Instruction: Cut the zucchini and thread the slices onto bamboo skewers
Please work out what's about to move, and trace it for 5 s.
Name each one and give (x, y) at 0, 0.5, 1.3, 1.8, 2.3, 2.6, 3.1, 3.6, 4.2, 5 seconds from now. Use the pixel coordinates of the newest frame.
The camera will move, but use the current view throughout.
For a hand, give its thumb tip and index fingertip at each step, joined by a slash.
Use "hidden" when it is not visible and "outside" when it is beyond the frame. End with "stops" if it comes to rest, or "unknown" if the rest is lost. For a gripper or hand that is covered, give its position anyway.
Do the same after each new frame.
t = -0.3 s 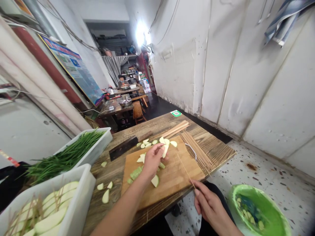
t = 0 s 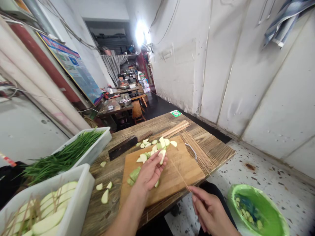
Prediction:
bamboo skewer: (181, 177) (178, 182) (179, 182) (178, 183) (179, 183) (179, 184) (178, 185) (185, 190) (192, 188) (170, 194)
half-moon zucchini slice: (162, 156) (164, 159) (167, 160) (166, 160) (169, 162) (170, 163) (171, 163) (180, 172) (189, 179) (180, 208)
half-moon zucchini slice: (157, 184) (157, 184) (157, 184) (157, 184) (157, 184) (157, 184) (157, 184) (157, 184) (157, 184) (154, 173)
left hand: (162, 156)/(161, 150) (162, 158)/(163, 155) (165, 159)/(166, 156) (164, 159)/(166, 157) (167, 161)/(168, 159) (169, 161)/(169, 160) (168, 160)/(170, 161) (177, 168)/(179, 170) (170, 178)/(174, 172) (154, 172)/(155, 169)
right hand: (191, 196)/(183, 187) (188, 199)/(179, 189) (189, 200)/(180, 190) (189, 201)/(180, 191) (187, 199)/(179, 195) (183, 195)/(178, 199) (180, 193)/(176, 199) (181, 184)/(179, 194) (189, 186)/(187, 194) (183, 215)/(182, 228)

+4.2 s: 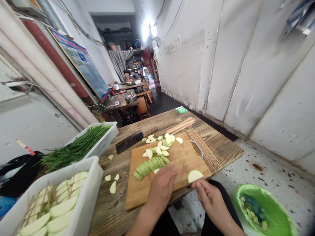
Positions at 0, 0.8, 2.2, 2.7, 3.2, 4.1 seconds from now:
bamboo skewer: (199, 186) (176, 189) hidden hidden (181, 193) (193, 180)
half-moon zucchini slice: (195, 176) (186, 204) hidden hidden (189, 205) (197, 187)
half-moon zucchini slice: (157, 171) (161, 168) (158, 167) (163, 170) (167, 170) (192, 176)
left hand: (176, 174)/(180, 169) (160, 167)/(161, 165) (159, 162)/(158, 164) (164, 165)/(165, 164) (168, 166)/(170, 165) (168, 164)/(172, 157)
right hand: (195, 183)/(193, 191) (189, 211)/(188, 223) unknown

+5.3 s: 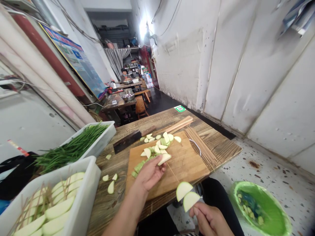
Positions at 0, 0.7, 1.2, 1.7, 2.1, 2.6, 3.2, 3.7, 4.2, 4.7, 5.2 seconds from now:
bamboo skewer: (181, 186) (182, 187) (183, 186) (184, 184) (187, 177) (191, 177) (190, 180) (183, 186) stops
half-moon zucchini slice: (190, 201) (191, 201) (191, 200) (191, 195) (192, 185) (197, 185) (196, 190) (191, 197) stops
half-moon zucchini slice: (184, 190) (183, 191) (184, 190) (184, 185) (186, 176) (191, 175) (189, 180) (184, 187) stops
half-moon zucchini slice: (164, 159) (165, 160) (168, 162) (175, 165) (181, 167) (186, 166) (185, 171) (178, 177) stops
left hand: (163, 156)/(165, 154) (164, 157)/(166, 156) (166, 159)/(168, 158) (174, 163)/(175, 163) (171, 160)/(173, 156) (165, 158)/(166, 159) (168, 155)/(171, 155) (164, 155)/(167, 153) (164, 156)/(166, 154) (164, 155)/(166, 154) (167, 157)/(169, 155)
right hand: (194, 208)/(193, 222) (193, 209)/(192, 221) (192, 207)/(192, 221) (192, 202)/(191, 214) (194, 193)/(192, 203) (199, 192)/(197, 202) (199, 198)/(197, 209) (193, 205)/(193, 217) stops

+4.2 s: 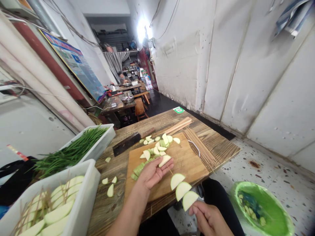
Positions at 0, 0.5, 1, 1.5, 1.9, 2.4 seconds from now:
half-moon zucchini slice: (164, 161) (164, 160) (167, 162) (170, 160) (172, 161) (173, 161)
left hand: (163, 158)/(165, 156) (163, 157)/(165, 156) (166, 159)/(168, 157) (168, 155)/(172, 154) (171, 159)/(174, 157) (171, 159)/(174, 158)

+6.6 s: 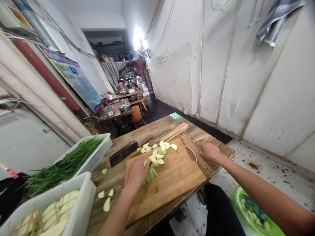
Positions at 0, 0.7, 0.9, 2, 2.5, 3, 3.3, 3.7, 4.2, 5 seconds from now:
bamboo skewer: hidden (204, 148) (202, 170) (185, 184) (192, 209) (193, 208) (191, 207) (191, 208) (187, 203) (189, 206)
half-moon zucchini slice: hidden hidden hidden (173, 166) (166, 167) (167, 169) (168, 169) (171, 172) (170, 168) (178, 176)
left hand: (149, 160)/(150, 158) (161, 159)/(162, 156) (162, 155)/(163, 156) (174, 165)/(172, 161) (163, 166)/(165, 163) (164, 166)/(165, 164) (165, 167)/(166, 166) (168, 170)/(169, 168) (167, 163)/(172, 163) (176, 169)/(180, 171)
right hand: (201, 151)/(201, 147) (202, 150)/(202, 152) (198, 167)/(199, 167) (180, 177)/(176, 177) (181, 196)/(175, 198) (181, 194)/(179, 203) (181, 194)/(177, 201) (179, 193)/(176, 199) (179, 190)/(175, 199) (178, 186)/(179, 198)

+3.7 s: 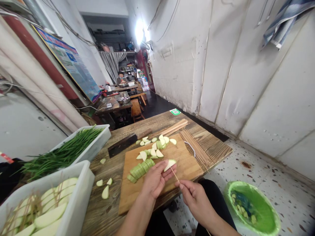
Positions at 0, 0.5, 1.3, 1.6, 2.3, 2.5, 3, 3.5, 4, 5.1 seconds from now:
bamboo skewer: (188, 198) (185, 194) (186, 196) (186, 196) (194, 190) (194, 191) (185, 193) (184, 196) stops
half-moon zucchini slice: (170, 165) (170, 161) (177, 168) (168, 162) (184, 169) (183, 171) (177, 181) (177, 184) (178, 185) (179, 187)
left hand: (168, 162)/(169, 160) (167, 156)/(171, 156) (175, 162)/(179, 164) (167, 158)/(171, 159) (155, 167)/(160, 163) (157, 165)/(157, 162) (161, 157)/(164, 156) stops
right hand: (178, 184)/(174, 190) (177, 181)/(173, 189) (177, 178)/(177, 189) (177, 183)/(178, 194) (187, 178)/(185, 184) (187, 179)/(184, 187) (182, 191)/(179, 200) (183, 194)/(180, 204) (183, 196)/(181, 206) (184, 198)/(182, 208)

